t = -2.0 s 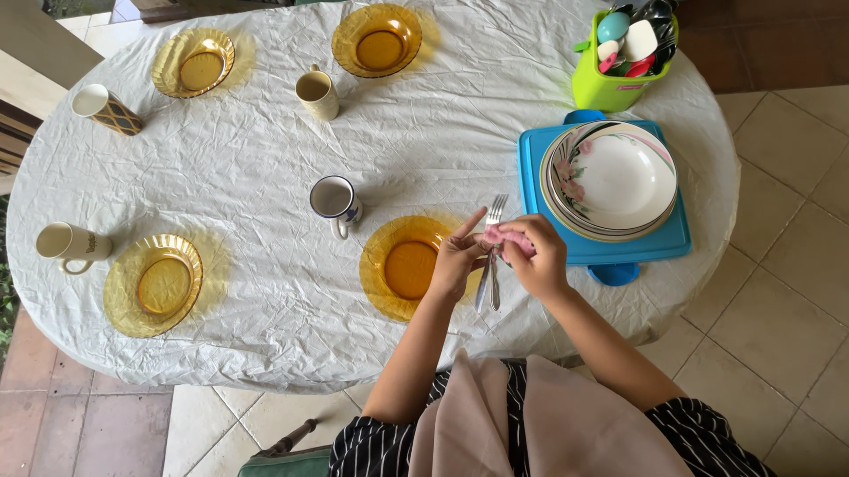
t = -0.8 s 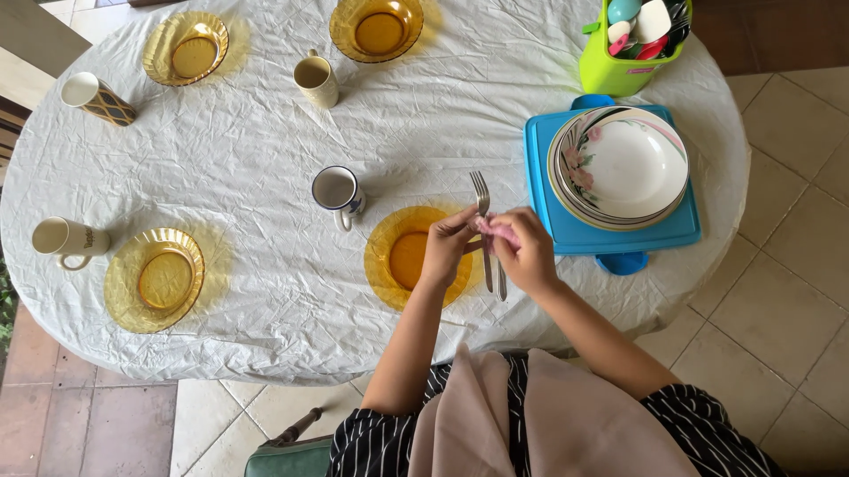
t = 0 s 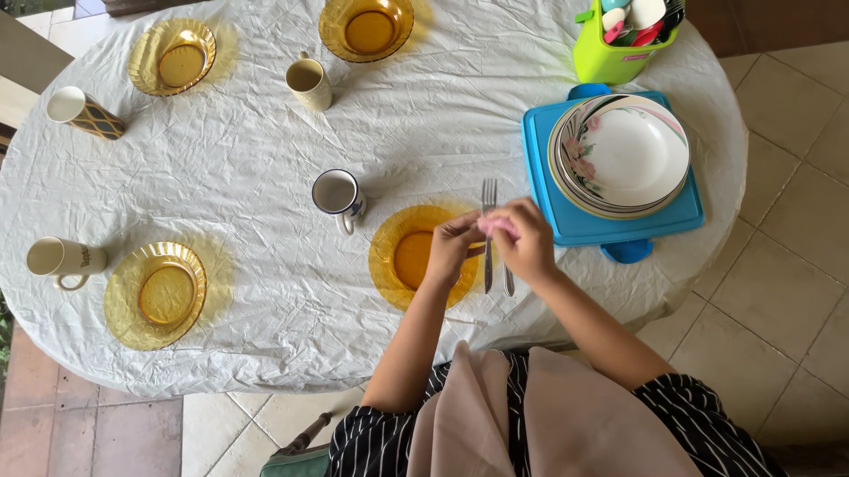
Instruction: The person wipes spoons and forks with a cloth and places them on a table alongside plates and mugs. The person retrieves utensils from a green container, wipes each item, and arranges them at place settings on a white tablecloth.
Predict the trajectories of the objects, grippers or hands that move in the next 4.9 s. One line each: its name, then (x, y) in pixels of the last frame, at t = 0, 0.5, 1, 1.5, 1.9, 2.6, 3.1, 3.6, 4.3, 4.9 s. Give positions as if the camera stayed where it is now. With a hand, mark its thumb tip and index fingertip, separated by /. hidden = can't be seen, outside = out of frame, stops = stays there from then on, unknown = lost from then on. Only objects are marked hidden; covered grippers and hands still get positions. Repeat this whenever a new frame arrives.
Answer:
metal fork: (488, 237) (481, 249) (463, 255) (457, 256) (460, 252) (458, 225) (481, 248) (462, 250) (420, 265) (501, 271)
pink and green cloth: (500, 227) (495, 211) (475, 217) (467, 214) (470, 209) (480, 263) (492, 234) (473, 236) (427, 241) (513, 268)
left hand: (492, 224)/(489, 212) (484, 239)/(481, 226) (467, 243)/(463, 230) (460, 243)/(457, 231) (463, 242)/(459, 228) (457, 213)/(450, 201) (482, 234)/(478, 221) (463, 235)/(459, 222) (420, 248)/(416, 233) (503, 257)/(504, 246)
right hand: (497, 220)/(490, 221) (494, 208)/(486, 203) (475, 215)/(466, 208) (468, 214)/(458, 207) (470, 207)/(459, 200) (471, 259)/(466, 260) (489, 232)/(481, 231) (466, 234)/(456, 231) (417, 227)/(409, 220) (504, 250)/(501, 241)

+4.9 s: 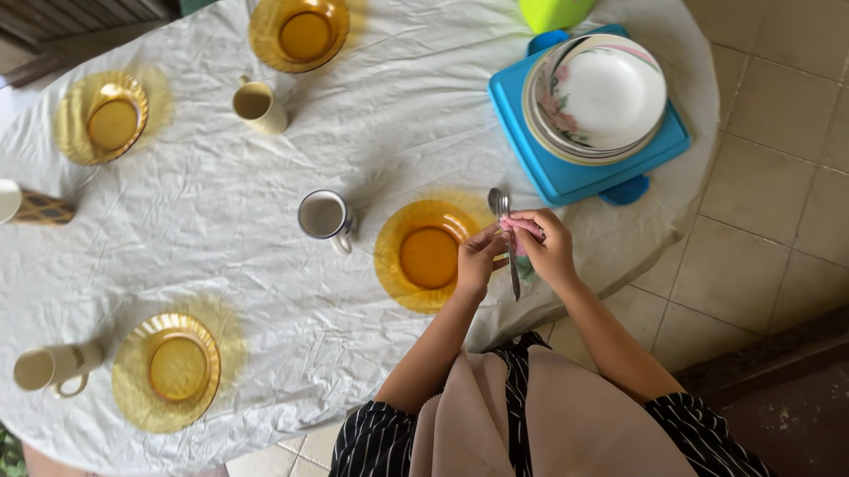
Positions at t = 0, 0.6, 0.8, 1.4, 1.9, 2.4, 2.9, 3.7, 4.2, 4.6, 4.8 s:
metal fork: (511, 248) (549, 244) (545, 238) (413, 281) (357, 306) (358, 298) (363, 293) (356, 295) (358, 284) stops
pink and green cloth: (523, 242) (552, 256) (552, 252) (568, 237) stops
left hand: (509, 233)/(506, 222) (548, 231)/(543, 225) (542, 223)/(538, 216) (408, 267)/(406, 264) (353, 292)/(356, 291) (352, 285)/(355, 285) (360, 280)/(361, 280) (354, 282)/(351, 280) (383, 271)/(374, 264) (386, 274)/(377, 266) (389, 279)/(381, 271)
right hand: (511, 228)/(506, 220) (564, 225)/(563, 214) (556, 214)/(553, 203) (399, 246)/(399, 241) (348, 273)/(347, 268) (357, 276)/(355, 268) (362, 295)/(360, 275) (375, 282)/(372, 264) (473, 236)/(474, 217) (483, 240)/(480, 220) (488, 248)/(485, 228)

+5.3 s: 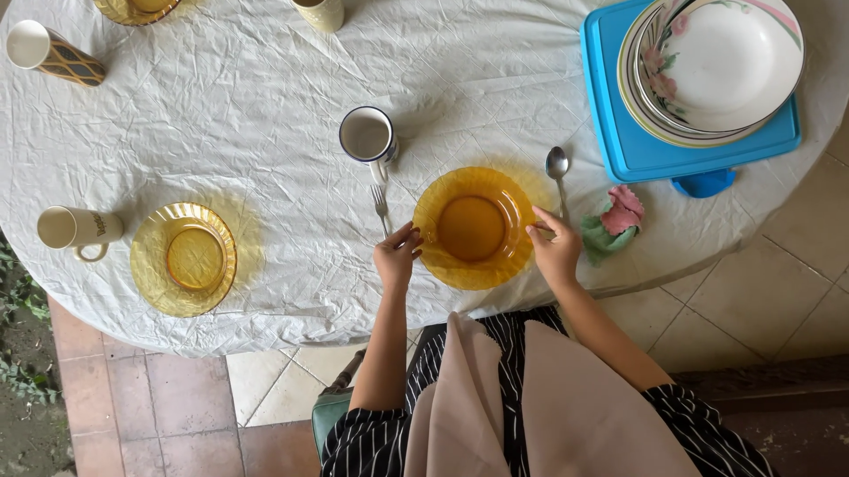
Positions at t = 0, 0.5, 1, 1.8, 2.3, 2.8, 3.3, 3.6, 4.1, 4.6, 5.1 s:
metal spoon: (561, 188) (561, 188) (561, 188) (555, 194) (557, 208) stops
left hand: (419, 233)/(411, 222) (407, 219)/(398, 209) (541, 184)/(536, 173) (546, 196)/(549, 199) (548, 208)/(549, 212) (553, 213)/(546, 214) (525, 192)/(522, 184) (443, 213)/(441, 206) (370, 227)/(370, 221) (385, 226)/(385, 222) (390, 231)/(392, 228)
right hand: (530, 229)/(535, 208) (549, 215)/(557, 194) (567, 197)/(574, 182) (552, 195)/(556, 193) (554, 207)/(557, 204) (556, 217)/(557, 210) (547, 198)/(549, 185) (467, 217)/(464, 205) (378, 238)/(378, 229) (378, 239)/(381, 229) (385, 245)/(388, 238)

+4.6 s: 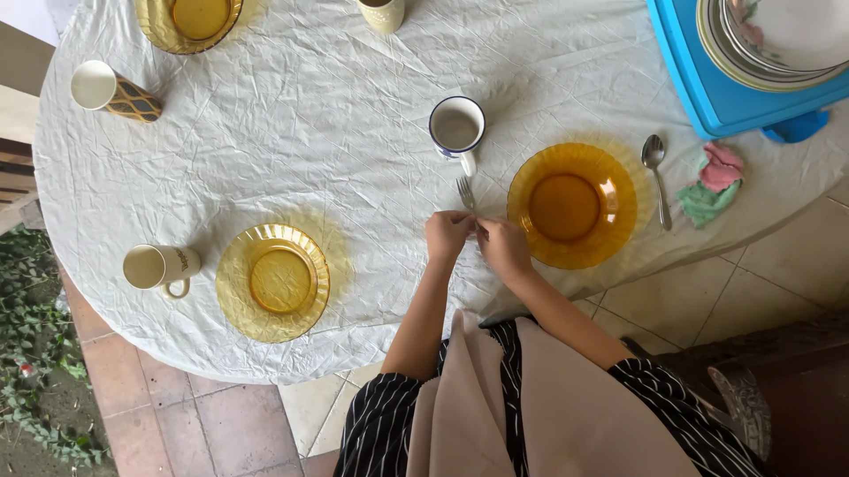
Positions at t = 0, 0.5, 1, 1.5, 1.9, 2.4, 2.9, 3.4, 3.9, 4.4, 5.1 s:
white mug with blue rim: (458, 127) (458, 127) (458, 127) (458, 127) (458, 127) (458, 127) (458, 124) (471, 119) stops
left hand: (475, 219)/(473, 216) (484, 223)/(483, 219) (483, 227)/(482, 223) (483, 231)/(482, 226) (485, 231)/(483, 226) (443, 166)/(435, 158) (444, 138)/(430, 131) (455, 127)/(445, 126) (451, 126)/(442, 121) (451, 138)/(445, 130) (523, 142)/(515, 126)
right hand: (476, 231)/(476, 221) (485, 237)/(486, 229) (485, 238)/(484, 227) (485, 235)/(483, 227) (485, 236)/(483, 227) (496, 155)/(497, 137) (481, 131)/(487, 110) (490, 125)/(498, 110) (493, 118)/(497, 101) (500, 120)/(500, 105) (564, 124)/(563, 100)

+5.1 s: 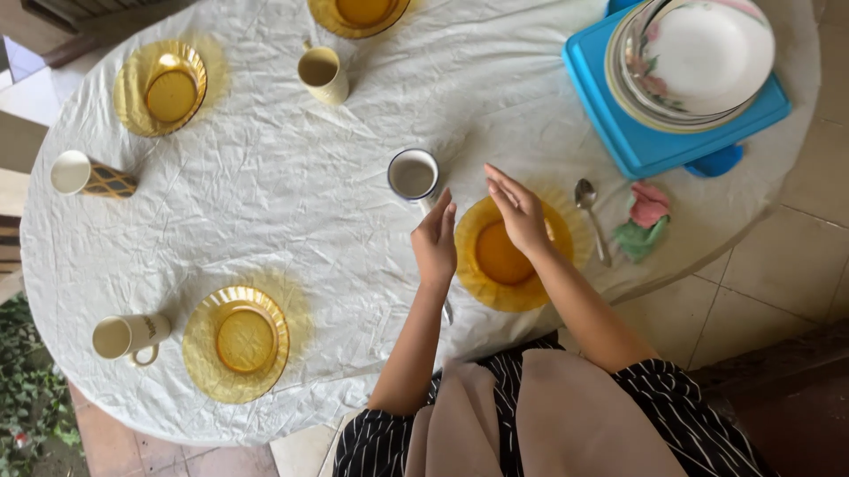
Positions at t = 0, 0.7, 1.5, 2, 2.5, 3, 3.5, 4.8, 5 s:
pink and green cloth: (642, 221) (642, 221) (642, 221) (642, 221) (642, 221) (634, 232) (615, 199) (528, 204) (531, 199)
metal spoon: hidden hidden hidden outside (701, 74) (607, 229) (617, 215) (541, 236) (540, 249)
left hand: (452, 204)/(446, 189) outside outside outside (691, 79)/(679, 74) (616, 220)/(603, 218) (623, 204)/(618, 200) (543, 226)/(539, 214) (546, 236)/(541, 221)
right hand: (491, 184)/(489, 162) outside outside outside (752, 3)/outside (646, 213)/(662, 182) (636, 192)/(629, 182) (556, 215)/(540, 207) (553, 203)/(540, 193)

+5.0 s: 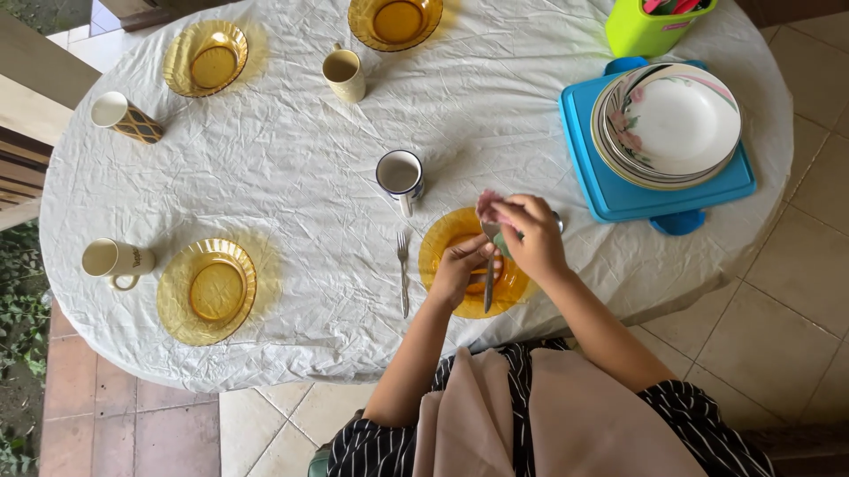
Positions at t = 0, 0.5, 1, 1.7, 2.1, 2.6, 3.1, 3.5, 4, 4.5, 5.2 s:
pink and green cloth: (494, 213) (498, 201) (489, 213) (491, 200) (488, 216) (479, 221) (498, 216) (488, 216) (489, 205) (485, 213) (459, 278)
metal spoon: (490, 258) (494, 249) (496, 255) (496, 249) (489, 242) (479, 236) (489, 240) (486, 242) (500, 253) (490, 236) (443, 243)
left hand: (496, 247)/(497, 235) (497, 240)/(495, 230) (501, 244)/(503, 235) (496, 242)/(502, 228) (494, 234)/(501, 223) (478, 228)/(483, 212) (489, 233)/(496, 220) (491, 230)/(495, 227) (505, 235)/(498, 222) (485, 224)/(484, 206) (436, 233)/(437, 225)
right hand: (505, 216)/(494, 203) (511, 200)/(497, 186) (513, 217)/(491, 209) (510, 205)/(495, 190) (506, 225)/(491, 208) (498, 231)/(482, 220) (516, 207)/(504, 195) (508, 218)/(496, 206) (512, 211)/(497, 199) (501, 225)/(489, 216) (462, 283)/(451, 282)

